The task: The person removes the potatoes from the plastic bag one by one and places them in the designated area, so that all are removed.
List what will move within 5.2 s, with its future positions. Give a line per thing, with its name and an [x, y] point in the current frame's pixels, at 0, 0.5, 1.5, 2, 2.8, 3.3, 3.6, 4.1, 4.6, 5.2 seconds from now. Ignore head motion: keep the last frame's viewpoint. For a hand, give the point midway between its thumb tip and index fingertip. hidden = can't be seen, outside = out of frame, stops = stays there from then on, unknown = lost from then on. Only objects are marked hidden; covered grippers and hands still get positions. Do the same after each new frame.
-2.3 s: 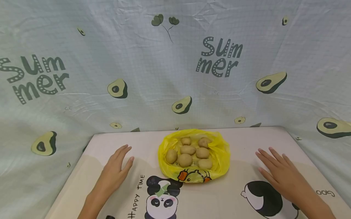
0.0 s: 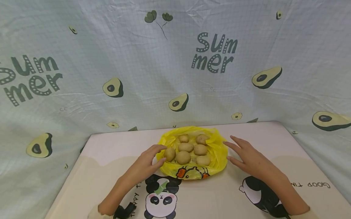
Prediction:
round yellow potato: [183, 158] [183, 158] [183, 158] [183, 158] [183, 158] [183, 158] [183, 158] [183, 157] [181, 154] [172, 147]
left hand: [164, 154] [171, 153] [176, 152] [178, 150] [183, 153] [183, 157] [184, 159] [184, 161] [180, 157] [174, 150]
right hand: [223, 150] [221, 148] [211, 142] [209, 144] [216, 148] stops

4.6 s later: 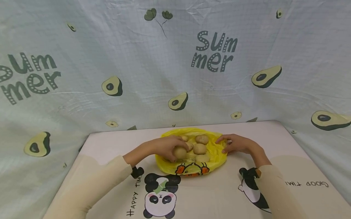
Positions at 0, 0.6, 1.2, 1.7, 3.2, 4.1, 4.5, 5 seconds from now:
round yellow potato: [180, 153] [172, 146] [163, 144] [157, 143] [143, 145] [128, 142] stops
left hand: [180, 156] [174, 149] [165, 147] [159, 146] [144, 147] [128, 143] stops

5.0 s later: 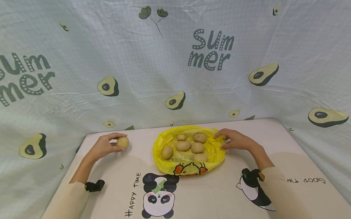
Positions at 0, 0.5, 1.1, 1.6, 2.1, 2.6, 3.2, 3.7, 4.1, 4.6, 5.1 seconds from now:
left hand: [123, 143] [118, 142] [120, 143] [118, 142] [127, 136] [144, 140] [159, 142] [167, 148] [170, 152] [167, 154] [168, 157]

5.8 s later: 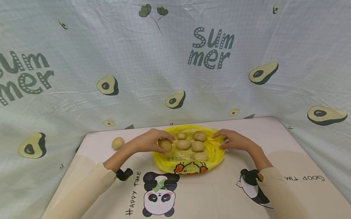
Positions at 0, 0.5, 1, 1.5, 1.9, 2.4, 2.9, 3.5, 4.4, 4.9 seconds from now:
oval yellow potato: [165, 145] [156, 143] [150, 141] [148, 142] [147, 140] [141, 139] [137, 138] [135, 139] stops
left hand: [167, 149] [159, 146] [153, 142] [151, 143] [149, 142] [144, 141] [140, 139] [138, 139] [135, 141] [135, 142]

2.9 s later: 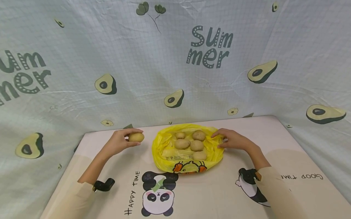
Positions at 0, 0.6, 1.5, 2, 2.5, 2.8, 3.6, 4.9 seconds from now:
oval yellow potato: [136, 137] [134, 138] [132, 140] [131, 139] [129, 138] [130, 140] stops
left hand: [139, 139] [136, 139] [134, 141] [134, 141] [131, 140] [132, 142] stops

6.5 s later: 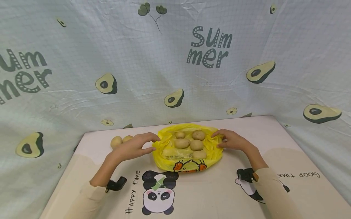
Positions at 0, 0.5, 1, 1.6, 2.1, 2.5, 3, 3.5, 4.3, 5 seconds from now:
left hand: [155, 145] [166, 152] [172, 148] [179, 146] [183, 142] [183, 142] [182, 141] [183, 143] stops

